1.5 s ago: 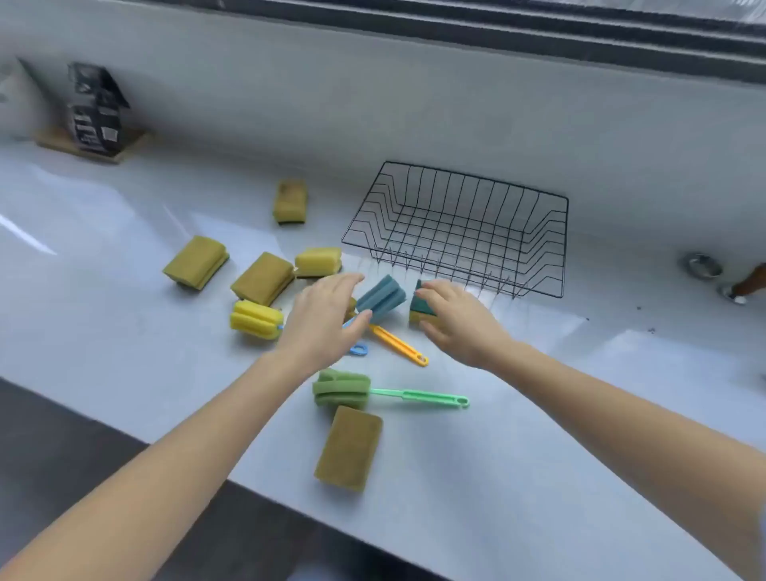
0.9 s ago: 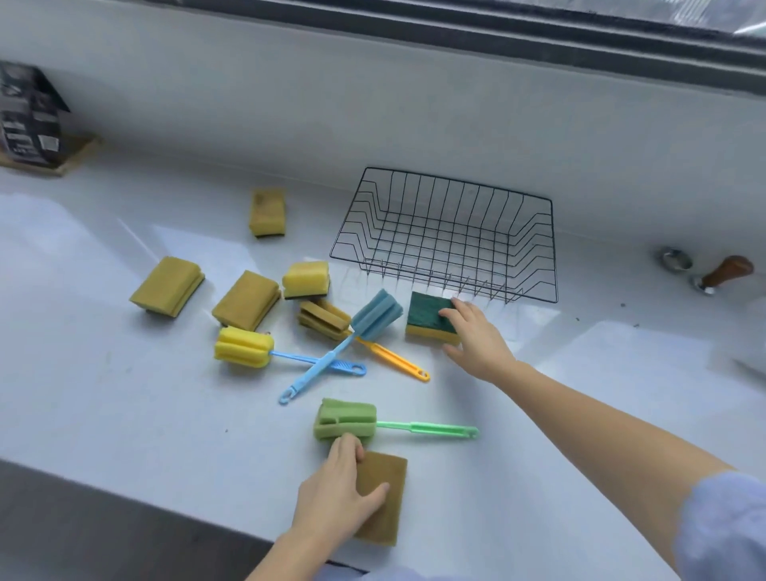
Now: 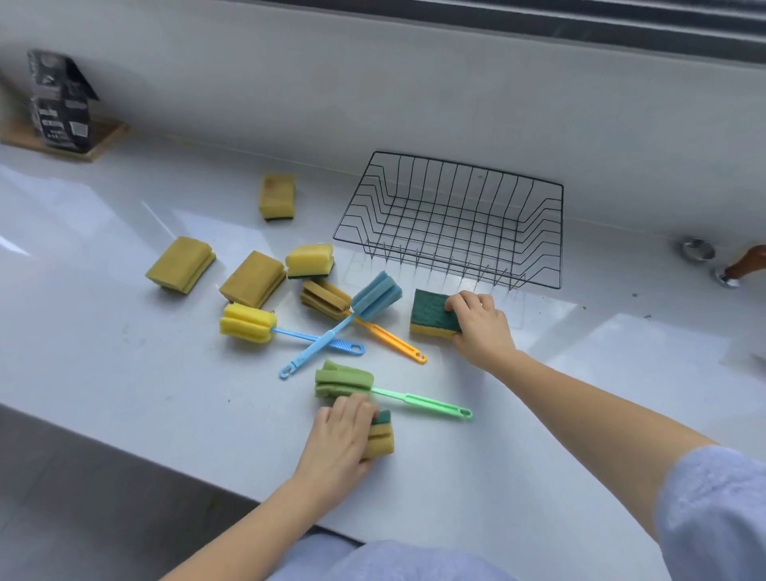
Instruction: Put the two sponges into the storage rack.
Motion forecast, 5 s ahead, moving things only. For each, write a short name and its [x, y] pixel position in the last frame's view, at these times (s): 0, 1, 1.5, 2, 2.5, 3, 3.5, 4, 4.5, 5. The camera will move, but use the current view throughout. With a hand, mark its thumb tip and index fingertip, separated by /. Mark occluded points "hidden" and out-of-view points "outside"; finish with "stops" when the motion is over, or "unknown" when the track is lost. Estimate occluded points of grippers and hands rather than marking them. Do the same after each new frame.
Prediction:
yellow sponge with green scouring pad: [369, 435] [380, 316] [406, 214] [416, 196] [413, 192] [414, 195] [405, 192] stops
yellow sponge with green scouring pad: [436, 314] [442, 321] [477, 252] [464, 208] [444, 202] [442, 203] [446, 201] stops
left hand: [363, 473]/[373, 422] [379, 342]/[385, 306] [400, 236]/[409, 206] [404, 202]/[420, 188] [400, 197]/[416, 181] [399, 198]/[416, 183] [415, 216]/[415, 184] [421, 220]/[414, 189] [347, 230]/[354, 225] [233, 308]/[239, 300]
right hand: [466, 331]/[451, 309] [450, 336]/[447, 312] [480, 266]/[482, 245] [471, 215]/[468, 199] [452, 212]/[449, 194] [454, 211]/[449, 194] [442, 216]/[447, 193] [435, 232]/[445, 197] [382, 243]/[373, 228] [292, 298]/[283, 293]

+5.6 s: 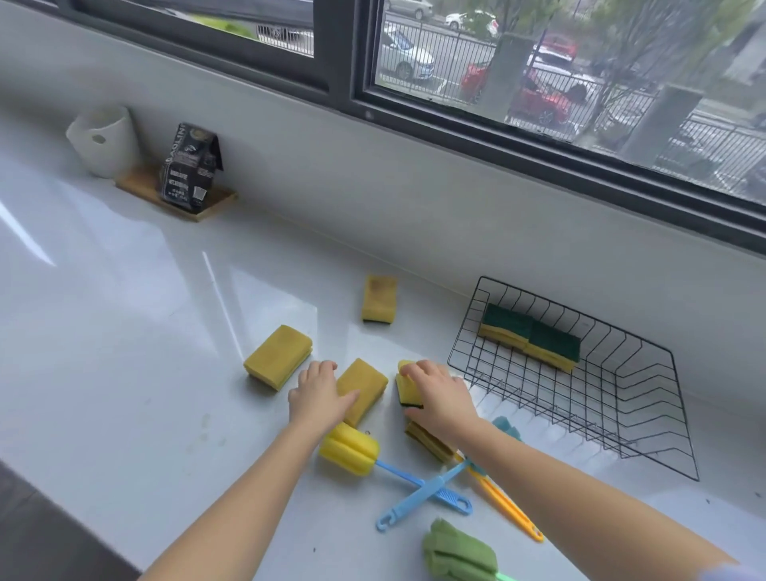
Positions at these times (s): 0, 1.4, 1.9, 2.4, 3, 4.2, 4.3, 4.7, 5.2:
yellow sponge with green scouring pad: [359, 389] [340, 397] [339, 407] [349, 394] [471, 383] [581, 345] [582, 344] [578, 337] [610, 341]
yellow sponge with green scouring pad: [412, 383] [395, 375] [384, 373] [400, 359] [551, 408] [604, 371] [605, 371] [601, 369] [617, 372]
left hand: [356, 387]/[334, 366] [321, 396]/[340, 384] [317, 401]/[339, 388] [323, 394]/[349, 382] [456, 390]/[479, 373] [574, 341]/[591, 332] [576, 339]/[592, 332] [569, 336]/[587, 328] [602, 340]/[619, 331]
right hand: [409, 407]/[402, 369] [420, 373]/[408, 353] [404, 391]/[396, 362] [410, 380]/[410, 352] [559, 431]/[572, 406] [622, 384]/[620, 360] [622, 385]/[619, 361] [618, 384]/[615, 359] [630, 372]/[635, 339]

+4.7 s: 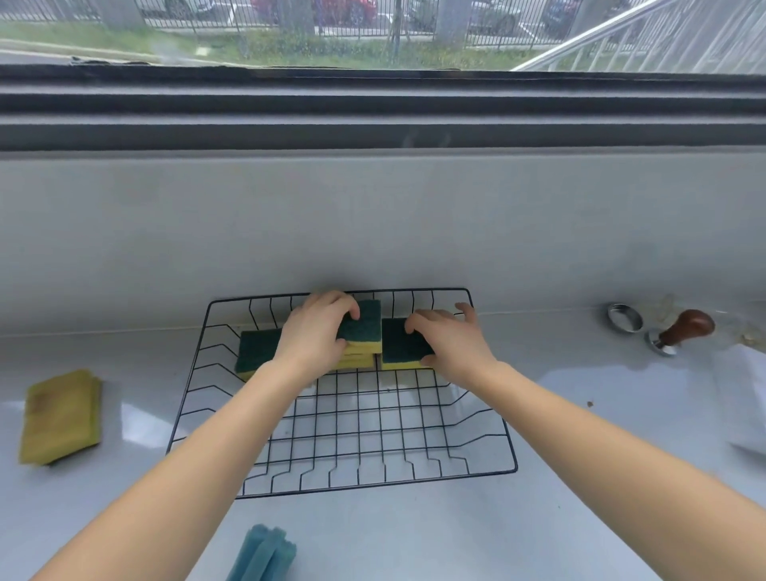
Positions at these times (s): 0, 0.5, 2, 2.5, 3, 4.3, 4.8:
yellow sponge with green scouring pad: [358, 327] [391, 319] [422, 329] stops
yellow sponge with green scouring pad: [407, 344] [415, 349] [416, 358] stops
left hand: [340, 339]/[356, 317] [375, 328]/[390, 305] [406, 355]/[406, 316] [371, 439]/[350, 358] outside/[136, 549] outside outside
right hand: [426, 358]/[413, 329] [421, 352]/[418, 300] [443, 347]/[438, 313] [424, 407]/[422, 337] outside/[255, 490] outside/[17, 454] [59, 444]/[93, 391]

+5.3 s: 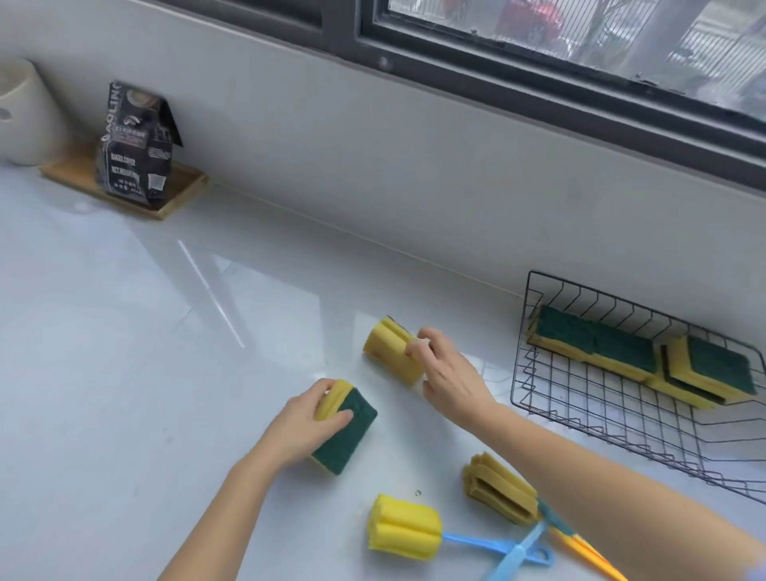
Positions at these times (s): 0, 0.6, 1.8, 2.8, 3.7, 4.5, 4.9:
yellow sponge with green scouring pad: [342, 426] [335, 417] [339, 440] [346, 450] [347, 451] [343, 466] [365, 454]
stained yellow sponge with green scouring pad: [396, 350] [393, 403] [399, 438] [399, 446] [394, 449] [408, 466] [443, 469]
left hand: [347, 410]/[345, 391] [329, 444]/[329, 398] [307, 451]/[341, 417] [343, 466]/[354, 415] [348, 467]/[354, 416] [343, 485]/[348, 425] [360, 471]/[368, 410]
right hand: [435, 379]/[411, 350] [422, 436]/[412, 432] [404, 450]/[402, 419] [405, 477]/[393, 429] [410, 459]/[391, 435] [435, 478]/[408, 449] [466, 482]/[441, 454]

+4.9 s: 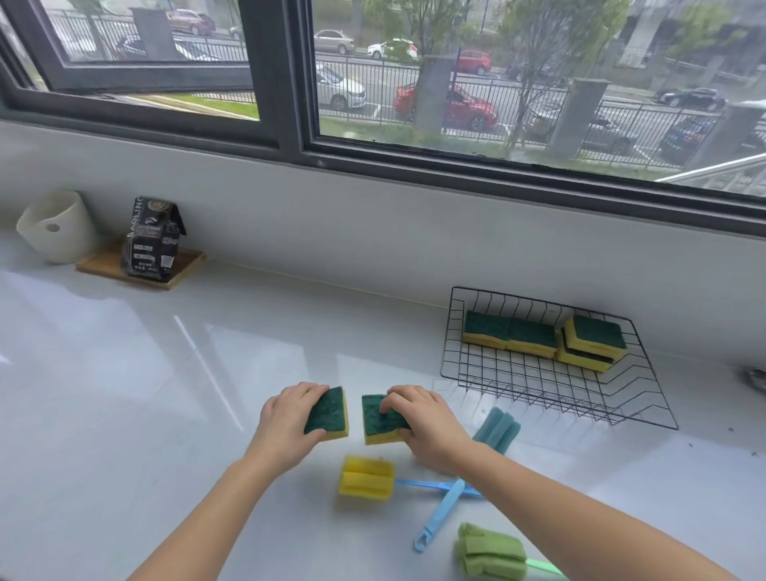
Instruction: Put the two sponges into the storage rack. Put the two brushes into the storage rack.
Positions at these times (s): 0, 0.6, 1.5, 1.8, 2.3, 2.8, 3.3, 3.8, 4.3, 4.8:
yellow sponge with green scouring pad: [327, 413] [447, 379] [494, 329] [503, 320] [499, 316] [499, 314] stops
stained yellow sponge with green scouring pad: [385, 418] [501, 391] [537, 335] [535, 326] [533, 320] [531, 320] [538, 322] stops
left hand: [323, 425]/[327, 383] [445, 391]/[450, 350] [491, 336]/[499, 311] [500, 327]/[508, 307] [497, 324]/[503, 304] [497, 322]/[503, 301] [508, 337]/[503, 296] [485, 445]/[493, 429] [444, 519]/[438, 487] [428, 502]/[435, 508]
right hand: [404, 427]/[382, 406] [518, 403]/[498, 381] [552, 347]/[536, 327] [552, 337]/[537, 319] [545, 331]/[531, 314] [543, 331]/[529, 314] [538, 336]/[530, 310] [532, 432]/[518, 417] [476, 495]/[470, 499] [465, 493]/[474, 506]

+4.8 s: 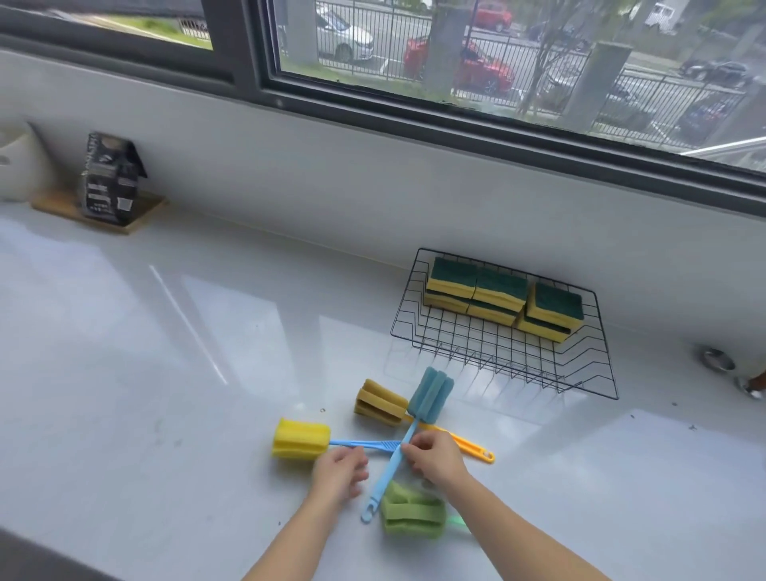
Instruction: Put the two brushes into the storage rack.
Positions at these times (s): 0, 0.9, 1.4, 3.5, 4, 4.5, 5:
yellow sponge brush with blue handle: [335, 443] [335, 384] [405, 334] [463, 340] stops
blue sponge brush with light blue handle: [409, 432] [433, 382] [476, 323] stops
brown sponge brush with orange handle: [416, 422] [416, 422] [416, 422] [416, 422] [416, 422] [413, 418] [438, 441]
green sponge brush with green handle: [451, 520] [451, 520] [451, 520] [451, 520] [451, 520] [451, 520] [420, 500]
left hand: [361, 452]/[366, 458] [346, 397]/[350, 385] [417, 344]/[424, 338] [495, 389]/[506, 388] [537, 536]/[545, 553] [490, 534]/[495, 537] [440, 506]/[442, 509]
right hand: [400, 446]/[405, 458] [432, 406]/[426, 407] [482, 337]/[474, 337] [498, 335]/[483, 325] [451, 414]/[434, 404] [444, 434]/[433, 418] [453, 444]/[452, 435]

